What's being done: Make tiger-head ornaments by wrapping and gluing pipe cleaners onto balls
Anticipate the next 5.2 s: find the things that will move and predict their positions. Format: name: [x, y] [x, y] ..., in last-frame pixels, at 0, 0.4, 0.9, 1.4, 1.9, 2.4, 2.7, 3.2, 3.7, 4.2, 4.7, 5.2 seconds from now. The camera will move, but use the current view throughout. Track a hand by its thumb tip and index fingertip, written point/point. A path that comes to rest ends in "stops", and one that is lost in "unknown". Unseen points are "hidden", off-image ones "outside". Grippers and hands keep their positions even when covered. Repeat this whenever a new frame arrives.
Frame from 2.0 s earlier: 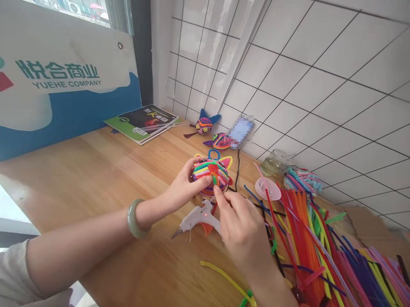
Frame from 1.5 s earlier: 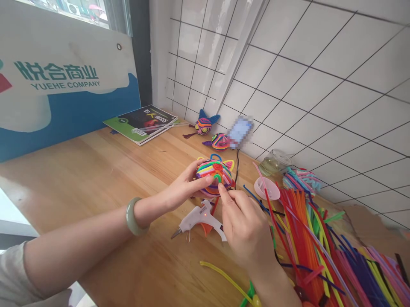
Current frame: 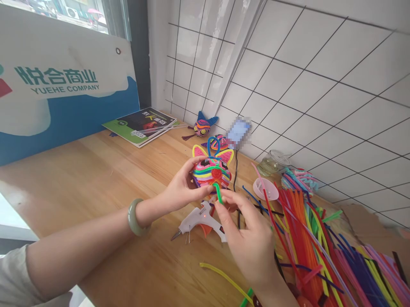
striped tiger-head ornament with pink and yellow ears: [212, 173] [214, 174] [208, 164] [207, 164] [202, 157] [206, 166] [207, 171] [210, 172] [207, 164] [202, 158] stops
long green pipe cleaner: [219, 195] [218, 197] [228, 216] [223, 219] [228, 203] [223, 201] [219, 197] [229, 218] [230, 202] [226, 193] stops
white hot glue gun: [199, 219] [199, 219] [199, 219] [198, 220] [288, 181] [264, 190] [252, 188] [244, 197] [270, 193] [258, 199] [251, 199] [252, 199]
left hand: [216, 188]/[211, 160] [214, 196]/[211, 161] [207, 177]/[203, 151] [199, 173]/[200, 148] [198, 168]/[195, 144] [212, 185]/[204, 155] [215, 189]/[207, 160] [215, 194]/[210, 162] [207, 180]/[201, 153] [206, 178]/[195, 148] stops
right hand: [221, 203]/[219, 194] [221, 202]/[216, 198] [236, 192]/[230, 200] [201, 227]/[205, 229] [275, 188]/[267, 193] [241, 197]/[241, 201] [233, 195]/[227, 193] [226, 201]/[221, 200] [249, 198]/[249, 202] [245, 205]/[240, 198] [240, 206]/[238, 207] [241, 206]/[239, 208]

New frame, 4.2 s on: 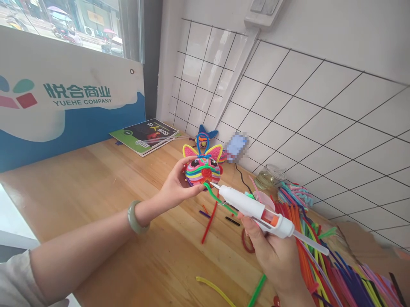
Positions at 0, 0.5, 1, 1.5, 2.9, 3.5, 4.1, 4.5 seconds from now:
striped tiger-head ornament with pink and yellow ears: [203, 171] [203, 171] [204, 172] [204, 172] [204, 172] [204, 171] [201, 169] [192, 162]
long green pipe cleaner: [224, 204] [224, 206] [224, 206] [223, 206] [224, 207] [224, 207] [223, 203] [217, 192]
white hot glue gun: [252, 210] [246, 210] [246, 210] [246, 210] [247, 207] [254, 205] [286, 200] [212, 231]
left hand: [206, 189]/[197, 160] [205, 190]/[198, 161] [207, 190]/[198, 161] [206, 190]/[198, 161] [207, 190]/[199, 161] [206, 189]/[199, 161] [202, 182]/[195, 160] [197, 169]/[186, 154]
right hand: [241, 216]/[236, 210] [237, 218]/[235, 218] [238, 217]/[236, 219] [239, 217]/[238, 219] [241, 215]/[237, 208] [246, 214]/[239, 216] [300, 213]/[264, 216] [215, 238]/[211, 238]

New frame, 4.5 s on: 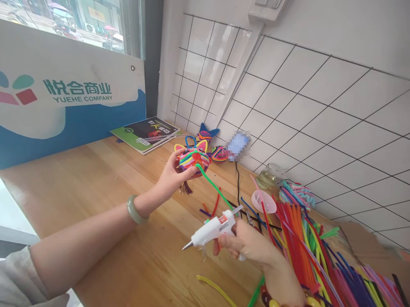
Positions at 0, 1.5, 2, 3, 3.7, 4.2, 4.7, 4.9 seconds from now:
striped tiger-head ornament with pink and yellow ears: [193, 160] [215, 185] [217, 188] [217, 190] [218, 190] [215, 189] [209, 183] [209, 182]
long green pipe cleaner: [218, 191] [221, 202] [222, 203] [221, 201] [223, 200] [220, 200] [215, 200] [216, 200]
white hot glue gun: [213, 230] [199, 228] stops
left hand: [198, 167]/[187, 152] [220, 205]/[211, 173] [221, 207]/[212, 175] [214, 193]/[211, 179] [219, 210]/[213, 178] [218, 200]/[209, 179] [212, 185]/[202, 173] [212, 183]/[202, 172]
right hand: [216, 237]/[212, 236] [224, 204]/[222, 216] [226, 204]/[222, 219] [224, 200]/[226, 219] [227, 200]/[227, 219] [220, 202]/[220, 219] [218, 208]/[214, 204] [221, 209]/[216, 200]

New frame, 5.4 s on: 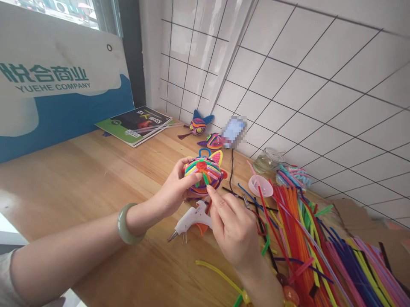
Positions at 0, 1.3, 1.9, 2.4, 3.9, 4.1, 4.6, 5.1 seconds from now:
striped tiger-head ornament with pink and yellow ears: [203, 172] [203, 175] [194, 165] [187, 157] [192, 167] [194, 173] [197, 181] [197, 185]
long green pipe cleaner: [207, 182] [208, 181] [209, 192] [219, 201] [218, 220] [216, 229] [214, 235] [211, 240]
red-handled scissors: hidden hidden hidden [245, 225] [270, 192] [236, 188] [225, 191] [221, 194]
left hand: [204, 172]/[196, 163] [207, 173]/[199, 164] [199, 164]/[190, 156] [189, 153]/[183, 148] [190, 156]/[200, 159] [195, 160]/[203, 164] [204, 169]/[208, 174] [207, 176]/[205, 178]
right hand: [217, 202]/[208, 187] [216, 202]/[207, 188] [216, 200]/[209, 186] [234, 201]/[224, 193] [258, 188]/[265, 170] [237, 193]/[235, 175] [228, 196]/[227, 185] [226, 198]/[216, 185]

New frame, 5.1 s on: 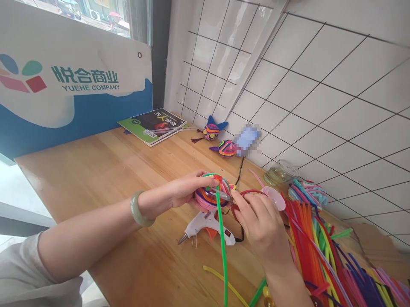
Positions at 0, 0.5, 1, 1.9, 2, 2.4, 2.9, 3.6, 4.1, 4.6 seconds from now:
striped tiger-head ornament with pink and yellow ears: [212, 190] [212, 178] [203, 159] [259, 159] [260, 160] [256, 164] [257, 167] [254, 167] [251, 162] [262, 182]
long green pipe cleaner: [224, 246] [232, 236] [235, 187] [334, 207] [346, 212] [334, 208] [338, 213] [289, 222] [260, 226] [260, 226]
red-handled scissors: [236, 201] [245, 197] [216, 229] [276, 216] [272, 214] [270, 213] [268, 214] [267, 214] [261, 211] [277, 231]
left hand: [224, 182]/[220, 184] [219, 171]/[212, 167] [206, 162]/[194, 144] [272, 166]/[240, 135] [275, 168]/[244, 139] [267, 170]/[244, 149] [269, 173]/[242, 150] [264, 171]/[241, 152] [255, 156]/[247, 151] [273, 178]/[263, 169]
right hand: [240, 206]/[232, 192] [251, 203]/[245, 187] [203, 224]/[200, 213] [268, 204]/[253, 194] [263, 203]/[252, 195] [259, 202]/[258, 186] [256, 202]/[254, 190] [257, 202]/[250, 203] [260, 212]/[260, 208] [292, 199]/[287, 202]

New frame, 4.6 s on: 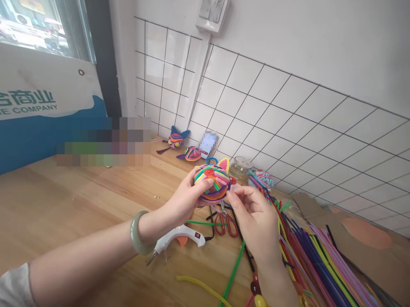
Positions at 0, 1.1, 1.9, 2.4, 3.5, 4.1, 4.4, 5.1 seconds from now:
striped tiger-head ornament with pink and yellow ears: [212, 182] [215, 188] [213, 186] [213, 187] [214, 190] [214, 185] stops
left hand: [216, 178]/[213, 170] [219, 179]/[221, 175] [220, 181]/[216, 174] [220, 183]/[216, 176] [217, 176]/[219, 177] [223, 188]/[215, 170] [224, 190]/[214, 167] [223, 192]/[214, 165]
right hand: [231, 191]/[232, 195] [221, 194]/[229, 198] [219, 193]/[226, 197] [217, 197]/[226, 200] [218, 195]/[227, 199] [219, 198]/[229, 200] [220, 198]/[230, 202] [221, 198]/[230, 204]

